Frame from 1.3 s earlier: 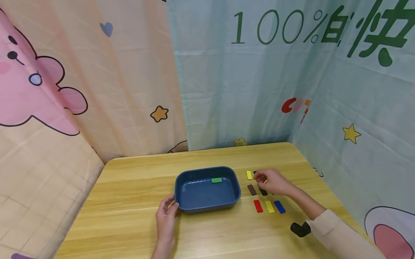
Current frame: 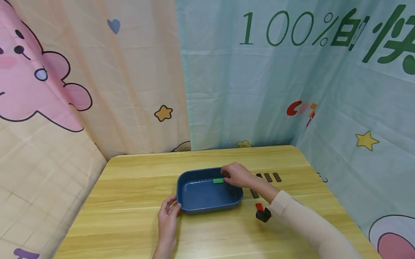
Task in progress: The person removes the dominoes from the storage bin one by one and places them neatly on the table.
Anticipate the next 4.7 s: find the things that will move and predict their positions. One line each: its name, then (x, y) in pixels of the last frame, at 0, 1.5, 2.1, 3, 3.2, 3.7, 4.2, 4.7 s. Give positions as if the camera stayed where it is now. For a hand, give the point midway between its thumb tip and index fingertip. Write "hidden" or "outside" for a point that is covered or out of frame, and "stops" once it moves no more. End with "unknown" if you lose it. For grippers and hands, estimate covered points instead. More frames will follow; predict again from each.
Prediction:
green domino: (219, 181) (216, 184) (214, 185) (228, 176) (232, 176) (245, 175) (260, 178) (275, 183)
right hand: (221, 178) (217, 185) (211, 185) (227, 174) (230, 174) (243, 172) (259, 174) (274, 180)

